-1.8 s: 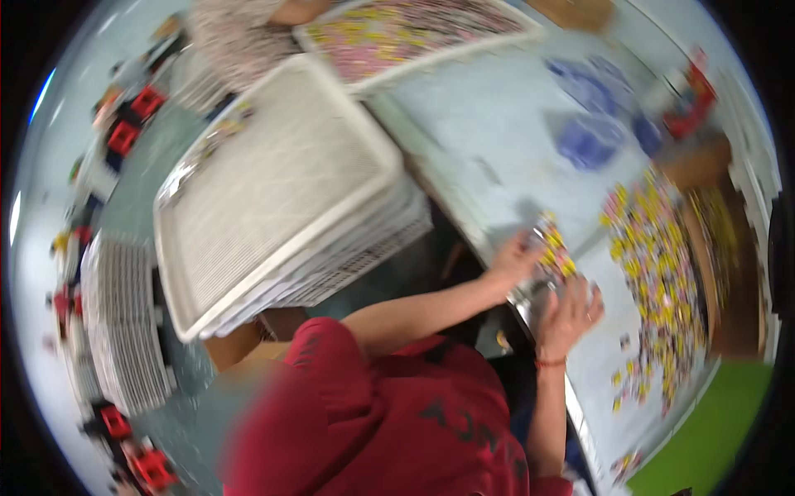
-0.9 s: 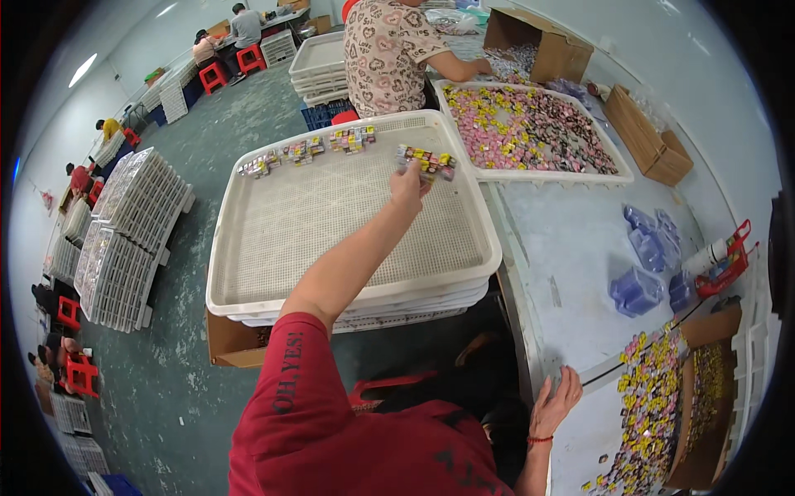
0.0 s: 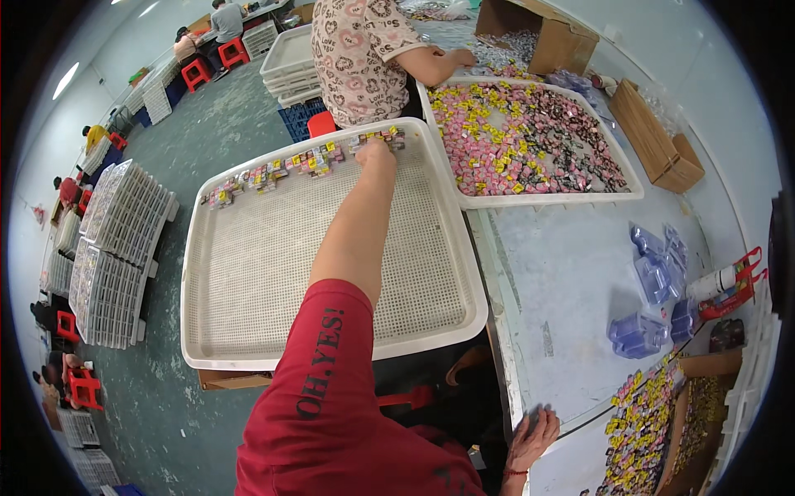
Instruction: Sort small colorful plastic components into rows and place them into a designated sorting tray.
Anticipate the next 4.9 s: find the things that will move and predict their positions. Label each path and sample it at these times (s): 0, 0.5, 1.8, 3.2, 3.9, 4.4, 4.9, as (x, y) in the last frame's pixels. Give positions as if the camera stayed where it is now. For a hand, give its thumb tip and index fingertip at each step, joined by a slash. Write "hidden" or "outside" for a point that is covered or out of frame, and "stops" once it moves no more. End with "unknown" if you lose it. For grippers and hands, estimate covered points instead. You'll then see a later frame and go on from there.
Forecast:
small stack of bluish blister trays: hidden hidden hidden (621, 345) (585, 383) stops
left hand: (373, 139)/(370, 147) (364, 130)/(364, 138) (569, 344)/(580, 329) (599, 358)/(614, 347) (563, 398)/(567, 390) (571, 394)/(572, 392) (575, 387)/(577, 386)
right hand: (527, 419)/(542, 410) (525, 419)/(540, 410) (511, 453)/(529, 446) (509, 461)/(522, 456) (520, 461)/(529, 455) stops

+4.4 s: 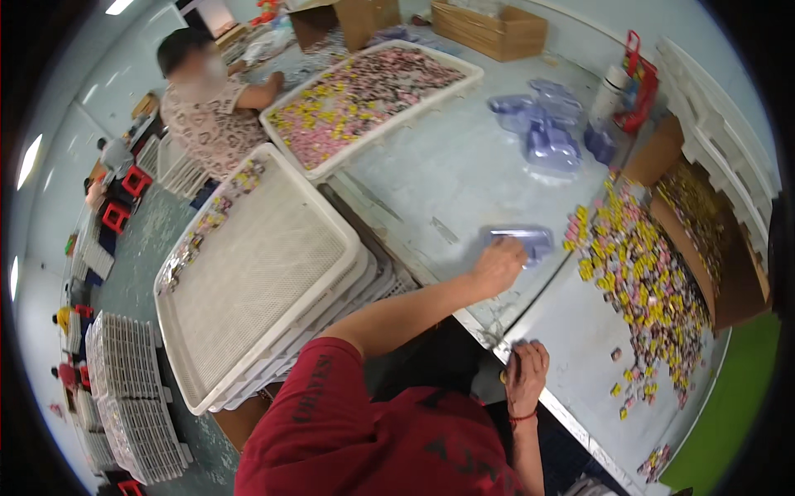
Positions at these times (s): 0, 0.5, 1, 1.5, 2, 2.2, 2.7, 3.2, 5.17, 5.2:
clear blister tray: hidden hidden (547, 317) (581, 358) (590, 368) (590, 368) (590, 368) (590, 368) hidden hidden
small brown piece: (616, 353) (616, 353) (616, 353) (616, 353) (609, 352) (606, 356) (599, 366) (592, 375) hidden hidden
small yellow piece: hidden (628, 367) (628, 367) (628, 367) (628, 367) (628, 368) (613, 382) (565, 346) stops
left hand: (515, 263)/(515, 261) (509, 253)/(509, 250) (542, 313)/(553, 308) (565, 359)/(574, 351) (601, 355)/(610, 350) (607, 363)/(619, 359) (603, 380)/(614, 373) (619, 364)/(629, 360) (601, 382)/(609, 379) (601, 375)/(609, 371)
right hand: (514, 357)/(515, 346) (508, 353)/(512, 344) (539, 360)/(550, 349) (592, 388)/(602, 380) (605, 383)/(615, 378) (608, 387)/(618, 384) (614, 392)/(624, 387) (615, 394)/(623, 382) (606, 395)/(618, 385) (603, 392)/(615, 381)

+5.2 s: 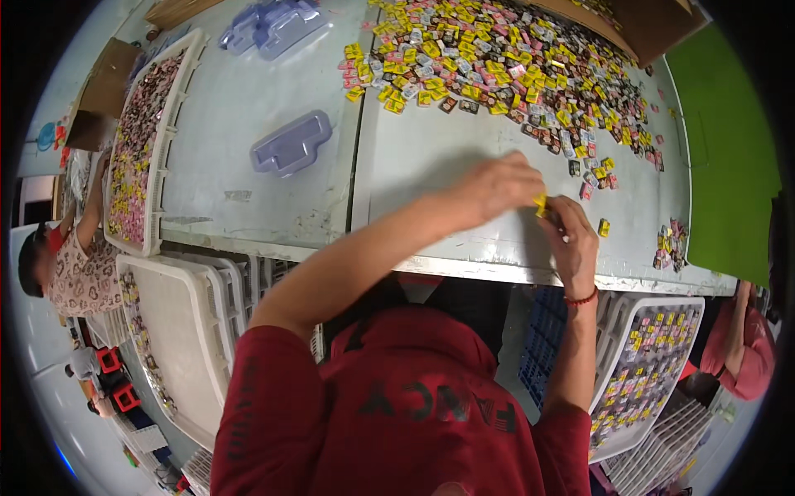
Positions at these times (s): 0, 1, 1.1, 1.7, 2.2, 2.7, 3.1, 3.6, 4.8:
small yellow piece: (540, 205) (453, 197) (455, 204) (455, 204) (455, 204) hidden hidden hidden hidden
left hand: (523, 204)/(531, 193) (438, 230)/(442, 189) (432, 217)/(434, 179) (425, 117)/(429, 105) (414, 132)/(425, 119) (475, 219)/(475, 204) (475, 213)/(475, 199) (470, 213)/(468, 200) (474, 217)/(470, 210)
right hand: (543, 219)/(549, 200) (421, 244)/(456, 199) (433, 235)/(465, 193) (457, 123)/(455, 110) (476, 134)/(460, 116) (500, 219)/(503, 207) (496, 217)/(498, 200) (487, 216)/(487, 203) (493, 223)/(492, 210)

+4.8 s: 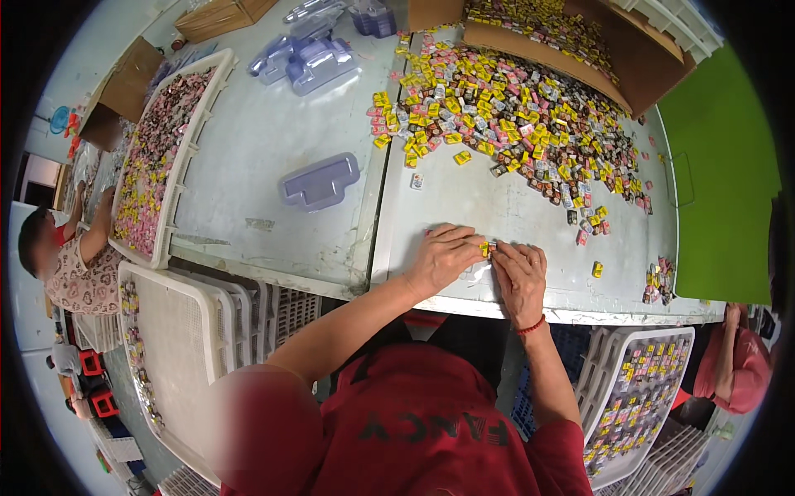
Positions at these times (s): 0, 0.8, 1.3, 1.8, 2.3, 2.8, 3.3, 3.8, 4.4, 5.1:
small white piece: (416, 181) (416, 181) (416, 181) (416, 181) (416, 181) (416, 194) (426, 200) (438, 199) (440, 200) (448, 242)
left hand: (481, 258)/(478, 251) (479, 260)/(480, 239) (426, 176)/(421, 146) (402, 193)/(406, 178) (402, 210)/(404, 195) (425, 219)/(421, 195) (431, 218)/(431, 202) (434, 216)/(443, 192) (436, 215)/(444, 195) (444, 250)/(446, 234)
right hand: (497, 264)/(497, 252) (496, 260)/(499, 247) (434, 160)/(435, 132) (465, 186)/(462, 166) (457, 189)/(458, 176) (438, 158)/(445, 152) (458, 173)/(462, 166) (462, 212)/(460, 193) (458, 211)/(457, 187) (479, 250)/(480, 230)

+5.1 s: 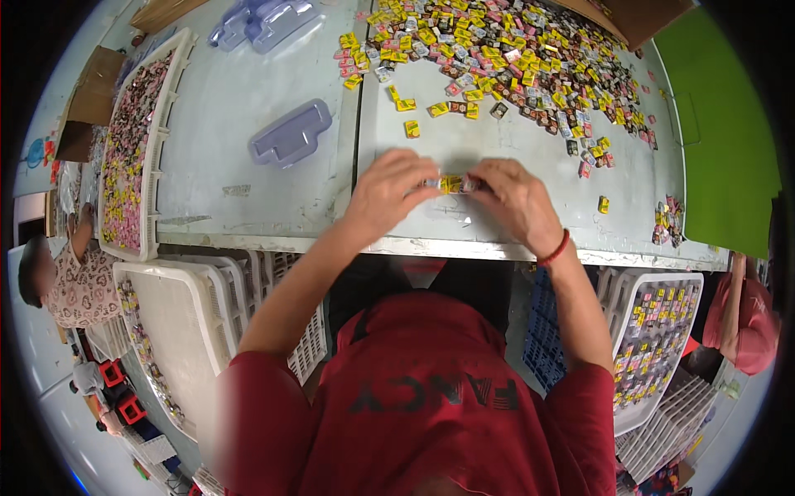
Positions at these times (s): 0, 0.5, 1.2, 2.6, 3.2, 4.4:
small stack of bluish blister trays: (289, 134) (289, 134) (289, 134) (289, 134) (309, 102) (313, 87)
clear blister tray: (450, 190) (450, 190) (453, 190) (438, 197) (287, 191) (260, 177)
small white piece: (432, 182) hidden hidden (436, 204) hidden hidden
left hand: (435, 193)/(435, 174) (444, 218)/(444, 203) (443, 217)/(453, 204) (378, 182)/(365, 158) (320, 131)/(313, 111) (314, 105)/(320, 91)
right hand: (474, 190)/(473, 168) (466, 212)/(459, 194) (478, 217)/(481, 198) (462, 226)/(456, 203) (309, 213)/(298, 194) (430, 212)/(436, 190)

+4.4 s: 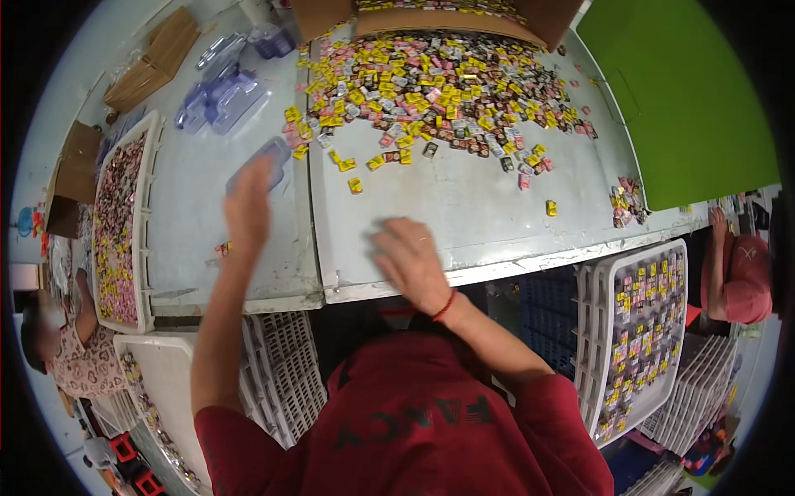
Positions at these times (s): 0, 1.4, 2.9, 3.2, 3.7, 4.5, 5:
clear blister tray: (388, 248) (401, 235) stops
left hand: (267, 181)/(270, 168) (394, 208)/(393, 186) (401, 199)/(397, 181) (391, 195)/(383, 174) (290, 259)/(274, 249) (275, 268)/(261, 257) (275, 269)/(259, 257)
right hand: (383, 256)/(382, 235) (421, 176)/(411, 164) (434, 172)/(422, 160) (424, 176)/(414, 161) (330, 220)/(313, 214) (273, 254)/(259, 245) (274, 253)/(258, 245)

